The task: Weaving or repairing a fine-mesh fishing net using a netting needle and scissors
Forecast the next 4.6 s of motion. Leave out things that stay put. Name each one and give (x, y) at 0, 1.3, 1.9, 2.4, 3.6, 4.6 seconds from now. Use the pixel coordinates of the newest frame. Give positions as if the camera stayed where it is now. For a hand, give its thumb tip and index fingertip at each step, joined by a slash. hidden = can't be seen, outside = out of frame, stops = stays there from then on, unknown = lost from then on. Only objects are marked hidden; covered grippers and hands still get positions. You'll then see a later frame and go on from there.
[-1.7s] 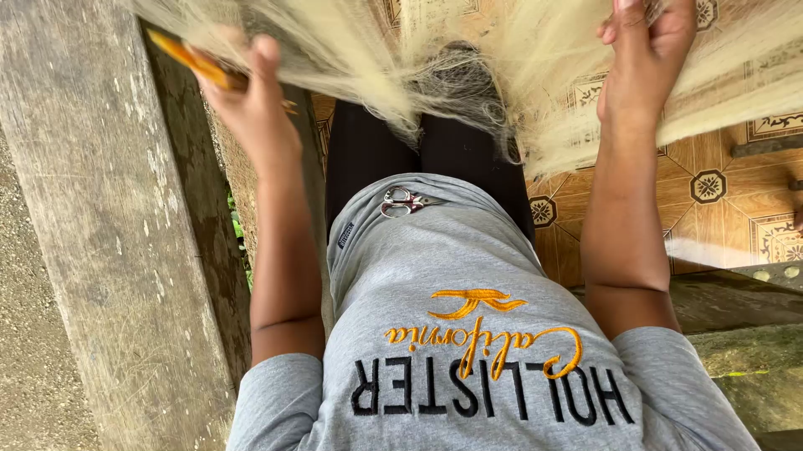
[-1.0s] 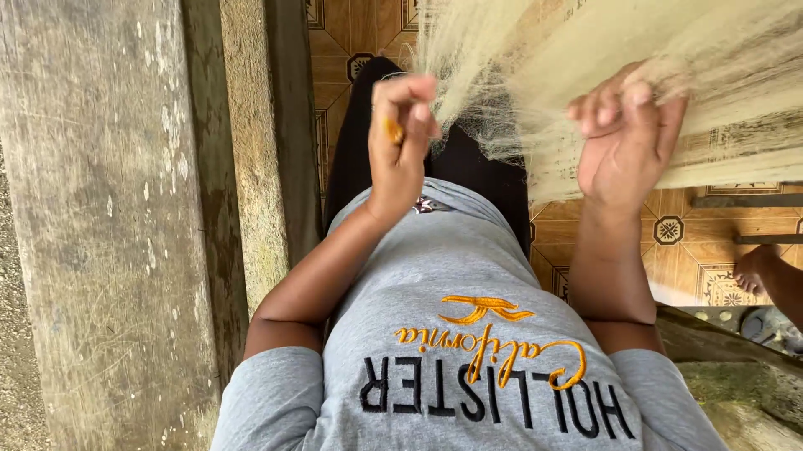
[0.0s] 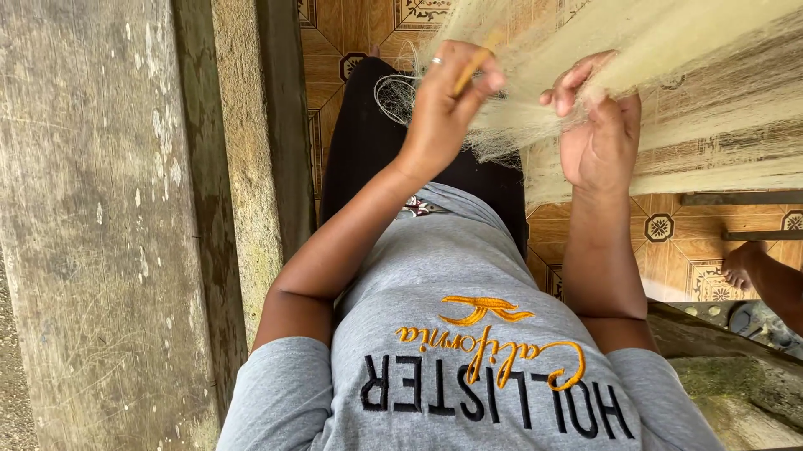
orange netting needle: (469, 71) (290, 44) (292, 53) (304, 51) (481, 56) (319, 109)
pale fine-mesh fishing net: (571, 81) (578, 84) (577, 86) (583, 82) (599, 75) (586, 80)
left hand: (498, 78)/(499, 77) (329, 18)/(326, 29) (322, 27)/(323, 31) (332, 25)/(330, 25) (505, 73)/(499, 61) (343, 85)/(340, 90)
right hand: (592, 93)/(574, 113) (600, 75)/(625, 70) (608, 71)/(642, 61) unknown

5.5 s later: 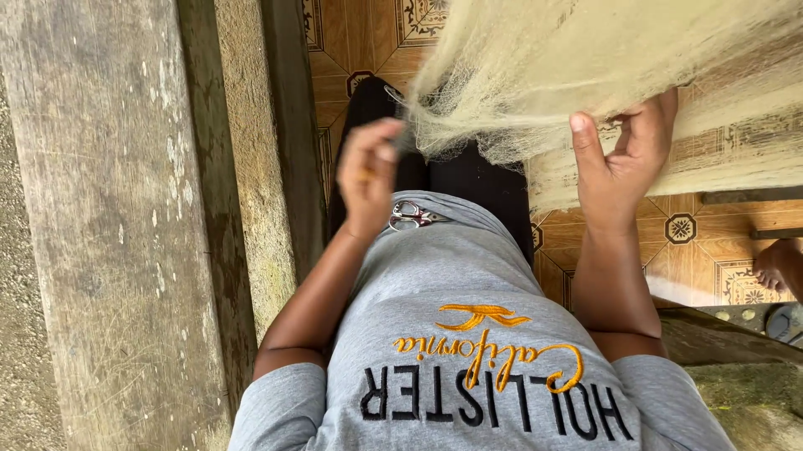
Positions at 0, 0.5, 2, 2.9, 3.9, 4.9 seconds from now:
orange netting needle: (364, 175) (538, 253) (510, 86) (393, 165) (349, 175) (360, 157)
pale fine-mesh fishing net: (577, 75) (567, 79) (618, 94) (572, 98) (539, 96) (523, 101)
left hand: (386, 149)/(392, 132) (532, 230)/(546, 229) (519, 87)/(517, 76) (419, 160)/(418, 160) (373, 161)/(372, 162) (386, 153)/(392, 146)
right hand: (581, 110)/(610, 112) (500, 192)/(468, 173) (506, 159)/(520, 151) (490, 186)/(488, 166) (458, 173)/(481, 161) (439, 160)/(430, 136)

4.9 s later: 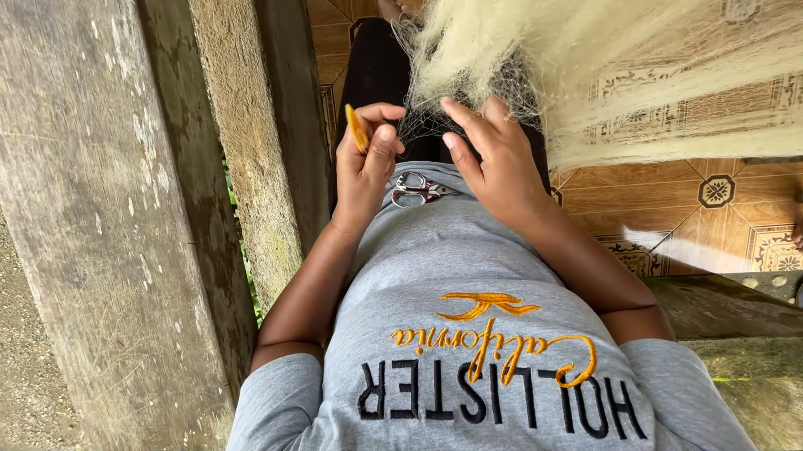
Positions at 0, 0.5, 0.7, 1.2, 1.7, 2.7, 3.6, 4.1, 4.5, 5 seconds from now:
orange netting needle: (358, 132) (356, 119) (359, 128) (397, 138) (379, 133) (431, 115) (389, 122) (370, 93) (348, 84) (375, 110)
pale fine-mesh fishing net: (558, 63) (547, 66) (551, 62) (552, 59) (552, 56) (594, 32) (557, 41) (561, 13) (571, 6) (563, 23)
left hand: (387, 126)/(394, 117) (386, 109)/(386, 104) (391, 115)/(395, 114) (442, 142)/(436, 115) (422, 124)/(407, 133) (445, 109)/(466, 84) (416, 112)/(418, 105) (412, 81)/(404, 73) (393, 67)/(381, 67) (404, 98)/(434, 104)
right hand: (450, 135)/(439, 105) (445, 146)/(433, 149) (454, 141)/(443, 136) (462, 141)/(435, 118) (457, 130)/(447, 135) outside (433, 86)/(444, 57) (498, 61)/(506, 66) (498, 68)/(518, 60) (508, 101)/(522, 92)

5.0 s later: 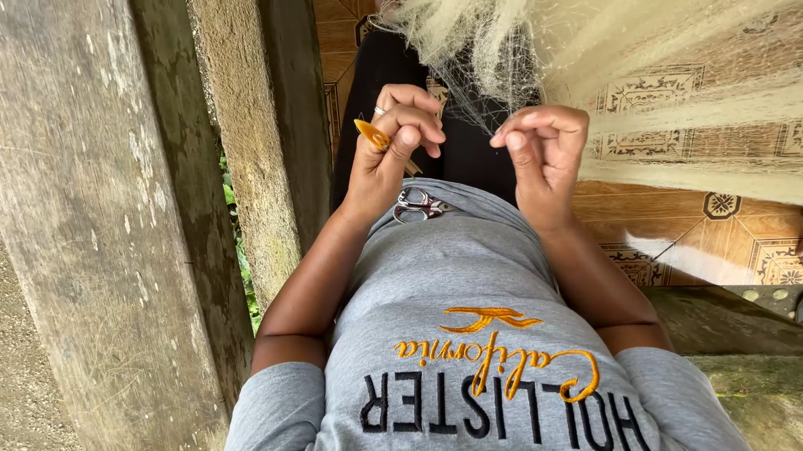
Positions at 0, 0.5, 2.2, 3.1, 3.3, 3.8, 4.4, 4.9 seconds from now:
orange netting needle: (379, 139) (330, 121) (332, 64) (368, 124) (359, 124) (377, 132) (456, 163) (528, 214)
left hand: (409, 129)/(440, 134) (366, 100)/(370, 92) (369, 35)/(380, 42) (402, 103)/(405, 100) (392, 102)/(389, 85) (415, 115)/(415, 110) (486, 151)/(483, 153) (537, 182)/(570, 193)
right hand: (516, 132)/(531, 125) (481, 106)/(492, 69) outside/(630, 8) (649, 87)/(708, 66) (645, 103)/(720, 69) (590, 126)/(612, 121) (611, 120)/(649, 109) (706, 114)/(699, 116)

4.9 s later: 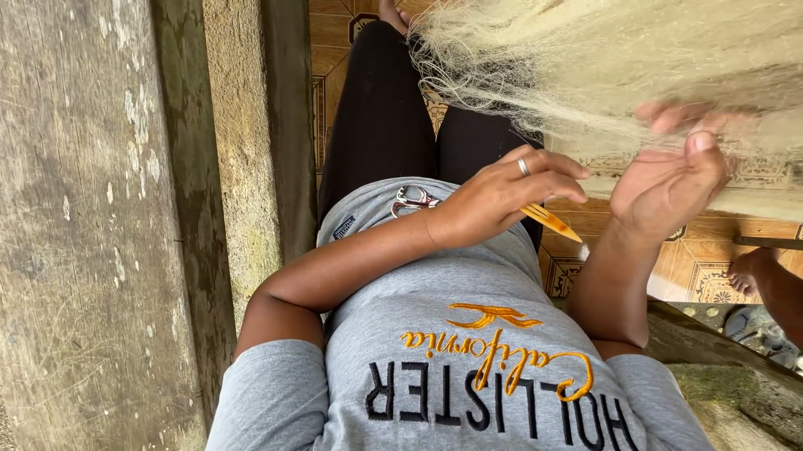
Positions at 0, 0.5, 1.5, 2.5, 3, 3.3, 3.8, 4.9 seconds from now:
orange netting needle: (540, 215) (524, 170) (436, 67) (369, 66) (342, 66) (336, 69) (347, 75) (358, 71)
pale fine-mesh fishing net: (590, 75) (611, 88) (610, 85) (607, 85) (607, 84) (610, 82) (589, 73) (589, 76)
left hand: (550, 185)/(583, 197) (547, 155)/(573, 155) (466, 58)/(467, 60) (402, 70)/(406, 62) (371, 41)/(373, 55) (356, 40)/(366, 53) (369, 51)/(375, 67) (384, 53)/(389, 68)
right hand: (701, 136)/(695, 137) (618, 130)/(632, 132) (653, 35)/(678, 20) (557, 94)/(568, 78) (574, 83)/(576, 61) (560, 82)/(574, 63) (566, 118)/(596, 108) (461, 101)/(471, 106)

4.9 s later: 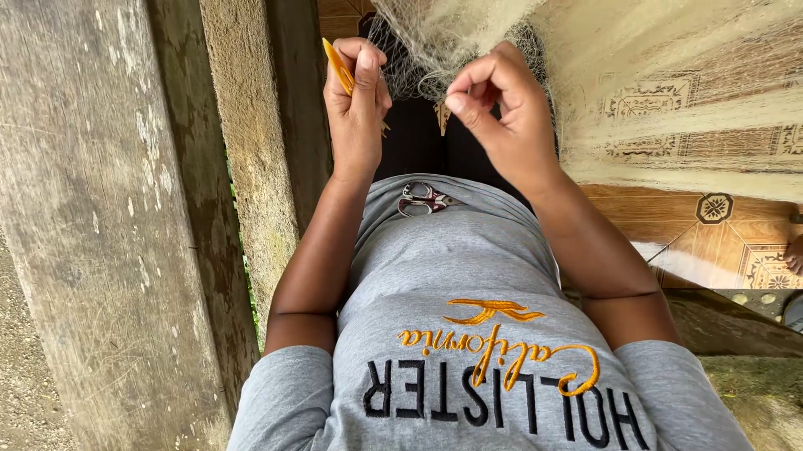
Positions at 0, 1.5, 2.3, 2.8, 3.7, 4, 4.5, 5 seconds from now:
orange netting needle: (344, 74) (369, 55) (374, 29) (363, 41) (386, 102) (404, 112) (409, 115) (393, 126)
left hand: (366, 53)/(375, 67) (405, 52)/(412, 53) (424, 22)/(400, 29) (398, 38)/(403, 38) (415, 105)/(425, 116) (433, 116)/(445, 119) (436, 117)/(446, 119) (413, 134)/(409, 112)
right hand: (447, 95)/(457, 99) (503, 55)/(507, 50) (494, 74)/(499, 75) (510, 59)/(515, 57) (497, 114)/(482, 136) (456, 134)/(452, 98) (460, 120)/(466, 110) (488, 116)/(495, 118)

